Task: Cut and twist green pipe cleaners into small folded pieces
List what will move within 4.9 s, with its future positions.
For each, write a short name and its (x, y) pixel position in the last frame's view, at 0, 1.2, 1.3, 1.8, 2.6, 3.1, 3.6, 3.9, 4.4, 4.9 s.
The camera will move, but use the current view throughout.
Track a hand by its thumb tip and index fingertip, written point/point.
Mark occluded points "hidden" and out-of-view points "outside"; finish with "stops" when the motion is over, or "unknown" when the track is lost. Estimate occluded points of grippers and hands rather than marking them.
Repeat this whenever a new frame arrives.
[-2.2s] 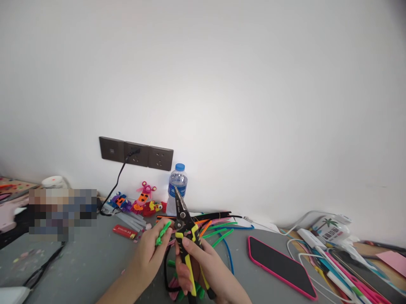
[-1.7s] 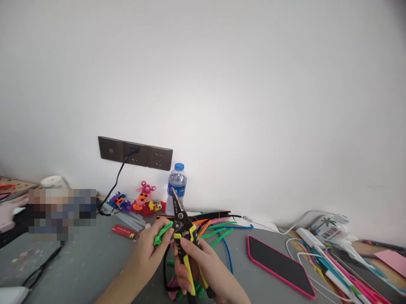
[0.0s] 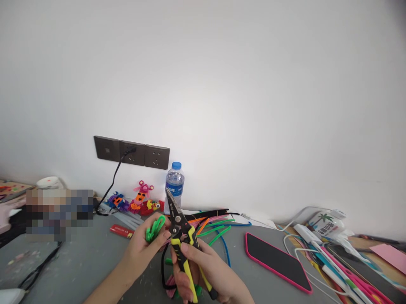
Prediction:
yellow and black pliers: (181, 236) (178, 241) (178, 239) (189, 228) (181, 243) (180, 240) (180, 240) (183, 237) (220, 233) (223, 230)
bunch of green pipe cleaners: (155, 229) (155, 227) (155, 225) (154, 217) (152, 214) (158, 222) (161, 223) (161, 222) (167, 228) (169, 233)
left hand: (169, 228)/(166, 233) (164, 224)/(165, 227) (164, 222)/(165, 219) (163, 212)/(165, 223) (158, 213)/(162, 215) (159, 221)/(163, 215) (155, 224)/(165, 216) (156, 224)/(165, 217) (166, 228)/(171, 224) (169, 231)/(174, 232)
right hand: (182, 241)/(173, 254) (182, 254)/(168, 244) (181, 251)/(169, 242) (190, 230)/(176, 230) (183, 249)/(173, 258) (180, 241)/(170, 255) (178, 240)/(173, 259) (175, 236)/(178, 249) (208, 225)/(208, 228) (218, 221)/(208, 215)

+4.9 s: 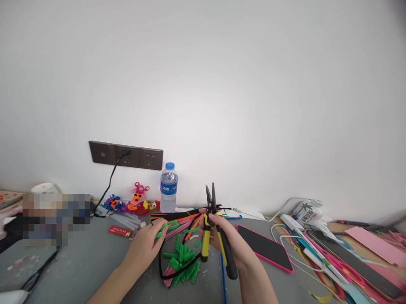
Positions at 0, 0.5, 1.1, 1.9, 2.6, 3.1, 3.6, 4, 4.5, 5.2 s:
yellow and black pliers: (213, 222) (208, 225) (212, 232) (207, 227) stops
bunch of green pipe cleaners: (166, 229) (165, 230) (164, 232) (166, 233) (158, 227) (142, 271) (134, 285) stops
short green pipe cleaner piece: hidden hidden hidden hidden (190, 212) (182, 213) (163, 229) (163, 225) (171, 216) (177, 215)
short green pipe cleaner piece: hidden hidden hidden hidden (190, 214) (180, 214) (161, 231) (161, 226) (159, 235) (146, 303)
left hand: (165, 228)/(170, 228) (166, 228)/(171, 230) (167, 230)/(171, 233) (172, 229)/(174, 236) (169, 221)/(171, 225) (167, 243)/(165, 253) (162, 240)/(166, 241) (163, 233)/(167, 235) (164, 231)/(162, 236) (161, 247)/(164, 251)
right hand: (209, 214)/(201, 211) (206, 216)/(203, 212) (210, 224)/(209, 222) (177, 228)/(173, 228) (198, 211)/(197, 212) (188, 215)/(188, 216) (170, 230)/(169, 228) (168, 229)/(171, 231) (175, 221)/(179, 226) (181, 219)/(183, 223)

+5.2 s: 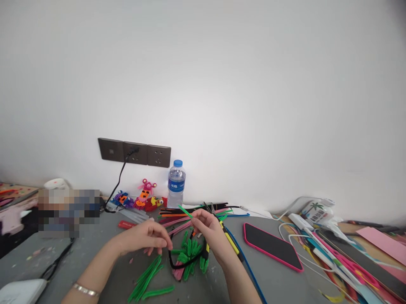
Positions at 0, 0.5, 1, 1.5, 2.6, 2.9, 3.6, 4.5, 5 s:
short green pipe cleaner piece: (186, 212) (180, 225) (185, 222) (186, 222) (185, 225) (183, 226) (185, 225) stops
left hand: (171, 243)/(174, 247) (176, 229)/(177, 228) (181, 229)/(180, 232) (180, 228)/(176, 235) (181, 232)/(171, 236) (181, 235)/(173, 246) (178, 226)/(171, 239) (180, 228)/(171, 237) (181, 225)/(171, 234)
right hand: (190, 216)/(191, 220) (186, 220)/(186, 221) (187, 217)/(184, 220) (189, 215)/(187, 216) (178, 229)/(179, 230) (178, 232)/(179, 233) (181, 224)/(183, 228) stops

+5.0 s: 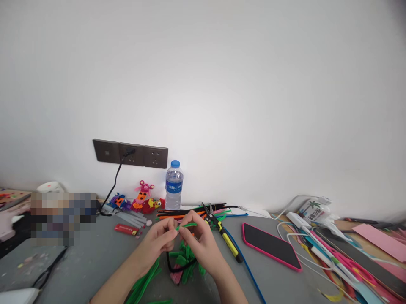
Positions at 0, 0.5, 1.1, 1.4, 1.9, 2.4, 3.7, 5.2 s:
left hand: (179, 227)/(168, 237) (182, 233)/(175, 242) (185, 233)/(180, 240) (184, 235)/(175, 240) (181, 232)/(174, 239) (176, 223)/(171, 229) (176, 227)/(177, 226) (176, 225)/(177, 226)

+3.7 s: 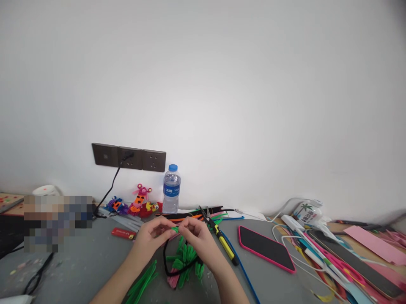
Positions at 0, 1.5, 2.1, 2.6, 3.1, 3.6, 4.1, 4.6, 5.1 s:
left hand: (173, 230)/(175, 229) (174, 228)/(174, 229) (177, 230)/(176, 235) (176, 227)/(174, 241) (176, 233)/(175, 244) (177, 235)/(174, 245) (177, 236)/(171, 245) (176, 227)/(172, 239) (172, 221)/(171, 230)
right hand: (178, 225)/(182, 234) (178, 225)/(180, 232) (179, 223)/(181, 227) (175, 231)/(175, 235) (174, 233)/(175, 236) (175, 231)/(179, 236) (175, 232)/(180, 234) (179, 233)/(183, 237) (175, 231)/(170, 238)

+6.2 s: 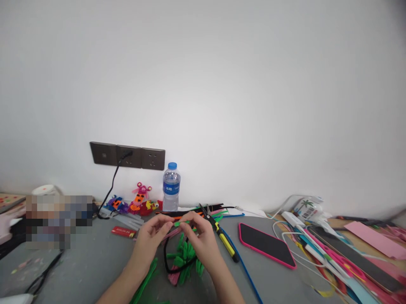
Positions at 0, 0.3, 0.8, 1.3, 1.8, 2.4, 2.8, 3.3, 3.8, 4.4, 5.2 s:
left hand: (175, 222)/(174, 222) (176, 226)/(175, 228) (173, 224)/(173, 232) (175, 225)/(173, 232) (174, 227)/(169, 236) (172, 229)/(164, 236) (170, 227)/(163, 237) (174, 227)/(171, 236) (174, 229)/(169, 238) (176, 232)/(173, 239) (176, 230)/(177, 235)

